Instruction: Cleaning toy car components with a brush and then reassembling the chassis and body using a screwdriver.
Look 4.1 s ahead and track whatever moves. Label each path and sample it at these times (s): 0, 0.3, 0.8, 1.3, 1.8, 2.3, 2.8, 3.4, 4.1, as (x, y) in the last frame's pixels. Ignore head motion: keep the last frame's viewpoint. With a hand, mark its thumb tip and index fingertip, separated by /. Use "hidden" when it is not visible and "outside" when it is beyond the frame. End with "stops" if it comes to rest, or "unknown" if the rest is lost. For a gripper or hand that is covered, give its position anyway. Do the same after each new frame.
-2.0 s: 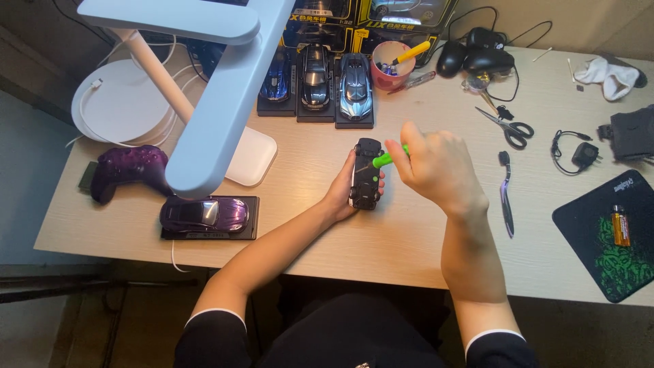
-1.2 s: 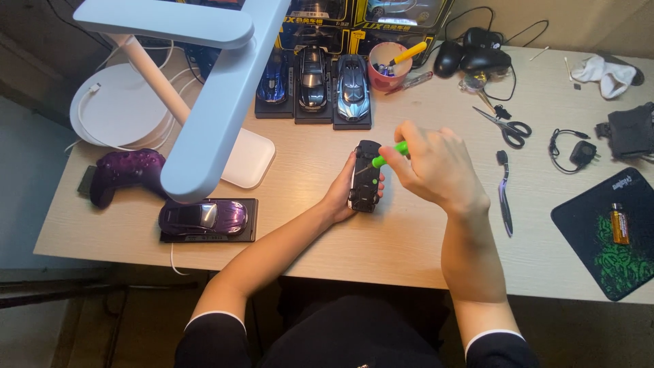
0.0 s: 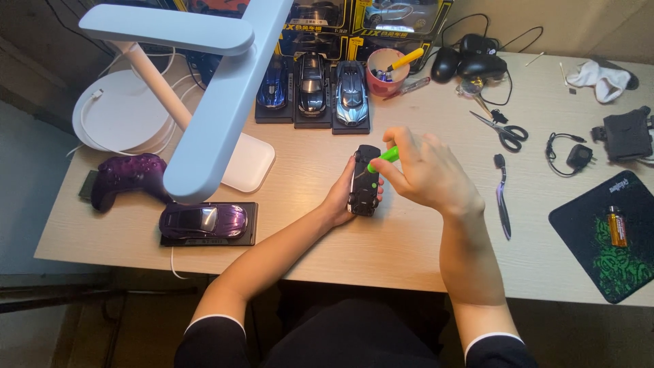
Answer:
green-handled screwdriver: (383, 159) (382, 160) (380, 163) (380, 163) (379, 167) (381, 171) (379, 167) (379, 173) (382, 174)
left hand: (352, 155)/(381, 172) (349, 154)/(378, 173) (351, 156)/(380, 172) (350, 156)/(381, 173) (350, 157)/(380, 173) (351, 157)/(376, 172) (356, 158)/(377, 170) (358, 161)/(371, 160) (365, 161)/(378, 166)
right hand: (377, 159)/(390, 143) (373, 166)/(389, 146) (376, 163)/(389, 158) (373, 169)/(379, 149) (377, 172)/(389, 164) (378, 177)/(388, 170) (376, 172)/(382, 159) (379, 175)/(387, 170) (374, 184)/(386, 162)

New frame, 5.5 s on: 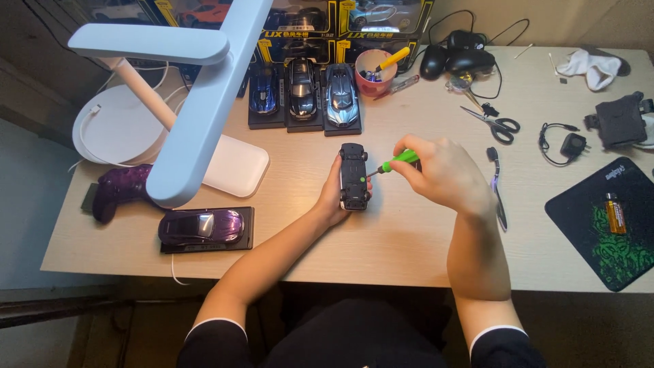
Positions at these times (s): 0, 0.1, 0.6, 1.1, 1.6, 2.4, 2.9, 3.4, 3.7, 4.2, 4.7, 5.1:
right hand: (398, 163)/(397, 157) (393, 162)/(393, 156) (397, 162)/(395, 157) (396, 160)/(399, 157) (390, 148)/(417, 162) (394, 164)/(416, 154) (394, 148)/(410, 141) (388, 146)/(401, 138) (389, 147)/(417, 151) (400, 154)/(409, 149) (392, 147)/(419, 152) (387, 163)/(418, 159)

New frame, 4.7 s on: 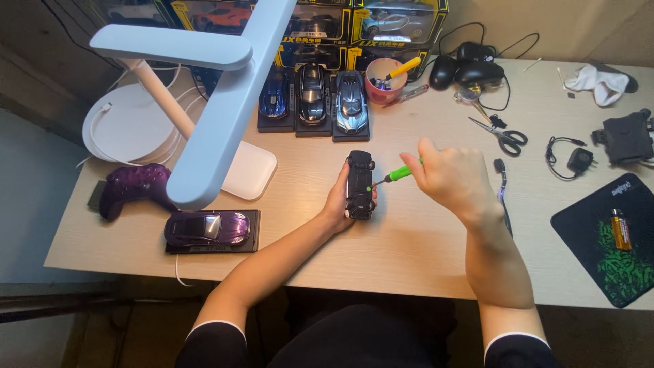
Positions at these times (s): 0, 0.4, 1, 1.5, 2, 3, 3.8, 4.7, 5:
green-handled screwdriver: (404, 172) (405, 175) (405, 173) (406, 175) (406, 172) (405, 177) (415, 158) (410, 151) (410, 156)
left hand: (345, 160)/(374, 178) (346, 160)/(373, 178) (345, 160)/(372, 177) (346, 162)/(373, 179) (345, 160)/(373, 179) (347, 160)/(373, 179) (348, 159)/(375, 179) (353, 162)/(382, 176) (363, 170)/(373, 164)
right hand: (403, 156)/(431, 162) (398, 172)/(429, 169) (410, 173)/(421, 164) (408, 166)/(435, 170) (409, 172)/(425, 160) (408, 176)/(430, 175) (426, 157)/(437, 154) (420, 154)/(422, 146) (420, 162)/(416, 152)

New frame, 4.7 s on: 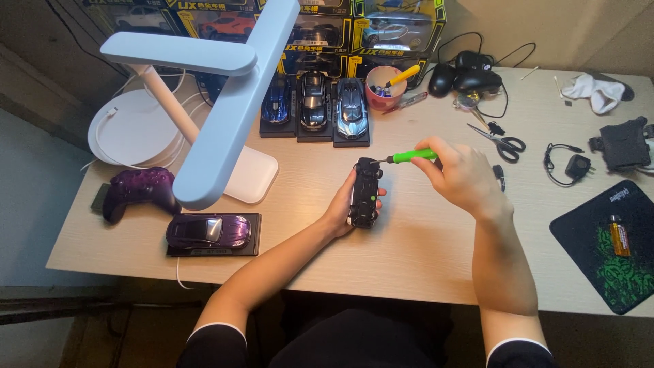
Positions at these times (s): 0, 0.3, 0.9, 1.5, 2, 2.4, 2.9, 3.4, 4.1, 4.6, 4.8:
green-handled screwdriver: (408, 156) (408, 162) (414, 169) (408, 165) (407, 167) (407, 165) (406, 163) stops
left hand: (353, 167)/(381, 181) (363, 175)/(372, 169) (371, 182)/(373, 165) (366, 177)/(370, 164) stops
right hand: (418, 159)/(420, 152) (418, 167)/(414, 158) (418, 160)/(438, 174) (405, 171)/(415, 150) (403, 163)/(421, 167) (407, 160)/(429, 166) (407, 161)/(426, 159) (406, 159)/(429, 159) (411, 169)/(414, 154) (407, 169)/(420, 146) (411, 163)/(416, 154)

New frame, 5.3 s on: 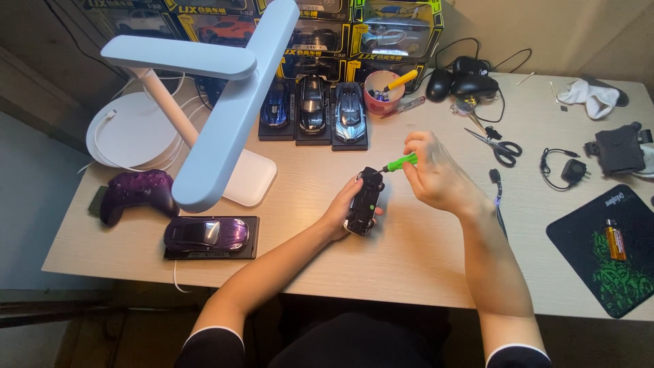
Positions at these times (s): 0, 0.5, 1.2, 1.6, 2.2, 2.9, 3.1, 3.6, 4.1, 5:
white toy car with black chassis: (365, 201) (366, 202) (365, 204) (365, 202) (364, 201) (365, 202) (365, 203) (365, 202) (365, 202) (345, 165)
green-handled screwdriver: (400, 163) (401, 165) (404, 169) (404, 167) (402, 167) (402, 167) (401, 165) (401, 165) (403, 168) (409, 174)
left hand: (363, 180)/(371, 171) (365, 181)/(372, 171) (367, 184)/(371, 170) (367, 183)/(371, 170) (366, 182)/(369, 169) (368, 184)/(369, 170) (368, 182)/(369, 170) (367, 183)/(369, 170) (369, 183)/(370, 169) (328, 157)/(344, 153)
right hand: (403, 164)/(407, 153) (403, 170)/(409, 155) (407, 170)/(419, 169) (408, 172)/(416, 166) (409, 173)/(415, 162) (403, 160)/(427, 162) (404, 171)/(411, 154) (402, 166)/(412, 152) (399, 162)/(424, 167) (418, 177)/(420, 167)

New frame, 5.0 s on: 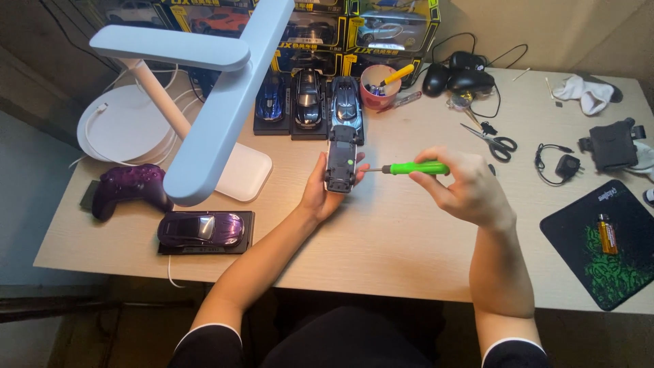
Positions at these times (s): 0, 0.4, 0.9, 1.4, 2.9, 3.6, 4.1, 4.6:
white toy car with black chassis: (341, 159) (330, 153) (331, 153) (331, 154) (344, 168) (355, 173) stops
green-handled screwdriver: (405, 169) (370, 181) (372, 177) (371, 182) (373, 209) (382, 220) (374, 213) (380, 218)
left hand: (324, 151)/(340, 148) (315, 150)/(322, 138) (315, 150)/(322, 138) (321, 151)/(318, 137) (345, 170)/(337, 150) (359, 178)/(351, 153) (353, 171)/(346, 155) (360, 175)/(345, 152)
right hand: (414, 171)/(416, 161) (375, 181)/(373, 174) (379, 180)/(378, 172) (377, 185)/(374, 176) (369, 207)/(368, 211) (377, 215)/(373, 227) (382, 217)/(371, 208) (372, 229)/(378, 209)

